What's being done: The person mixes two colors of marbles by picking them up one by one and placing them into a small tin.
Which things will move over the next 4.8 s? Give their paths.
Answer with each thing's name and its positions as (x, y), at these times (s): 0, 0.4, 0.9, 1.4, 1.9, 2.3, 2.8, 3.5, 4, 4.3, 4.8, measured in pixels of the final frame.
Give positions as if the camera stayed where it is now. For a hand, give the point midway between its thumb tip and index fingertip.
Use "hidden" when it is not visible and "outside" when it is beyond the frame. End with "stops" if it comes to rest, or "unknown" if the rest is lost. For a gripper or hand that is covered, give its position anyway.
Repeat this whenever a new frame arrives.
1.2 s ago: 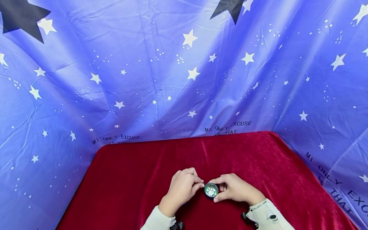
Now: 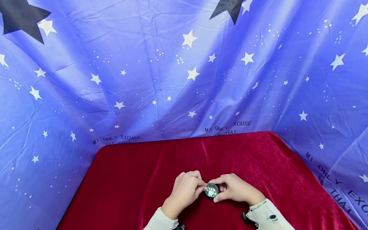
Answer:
left hand: (212, 188) (212, 188) (212, 189) (212, 190) (212, 189) (211, 188) (209, 187) (201, 189) (193, 199) (190, 206) (189, 207)

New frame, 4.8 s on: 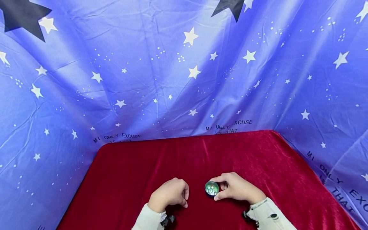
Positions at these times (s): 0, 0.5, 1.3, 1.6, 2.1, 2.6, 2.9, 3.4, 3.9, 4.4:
blue glass marble: hidden hidden (191, 196) (193, 192) (194, 184) (197, 180) (200, 178) (203, 180) (206, 182) (206, 182)
left hand: (189, 206) (190, 206) (195, 199) (196, 194) (199, 186) (202, 181) (204, 180) (208, 181) (211, 184) (211, 184)

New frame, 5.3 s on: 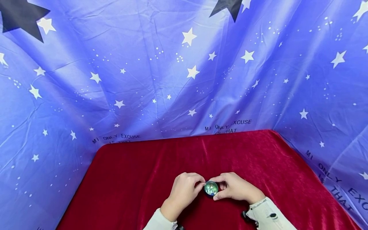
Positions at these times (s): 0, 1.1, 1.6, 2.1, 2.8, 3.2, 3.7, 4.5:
clear glass marble: hidden hidden (175, 200) (175, 201) (176, 202) (176, 202) (178, 195) (188, 186)
left hand: (209, 184) (198, 183) (189, 189) (178, 200) (177, 204) (178, 203) (181, 197) (191, 188)

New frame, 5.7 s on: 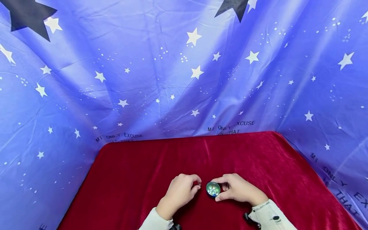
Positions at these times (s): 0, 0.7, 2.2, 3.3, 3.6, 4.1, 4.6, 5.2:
clear glass marble: (200, 184) (202, 184) (208, 183) (210, 189) hidden hidden hidden hidden
left hand: (204, 186) (207, 186) (214, 185) (216, 191) (207, 189) (193, 204) (186, 208) (189, 204)

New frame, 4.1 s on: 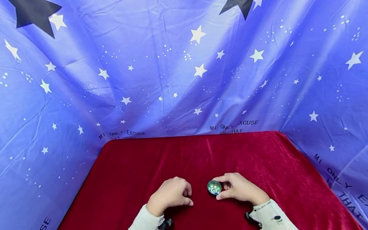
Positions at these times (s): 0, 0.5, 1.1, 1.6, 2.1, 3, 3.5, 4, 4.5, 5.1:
clear glass marble: hidden hidden (188, 199) (190, 193) (194, 186) (203, 180) (208, 180) (212, 182) (212, 183) hidden
left hand: (195, 202) (187, 206) (190, 203) (195, 196) (199, 189) (208, 182) (213, 182) (218, 185) (217, 185) (203, 184)

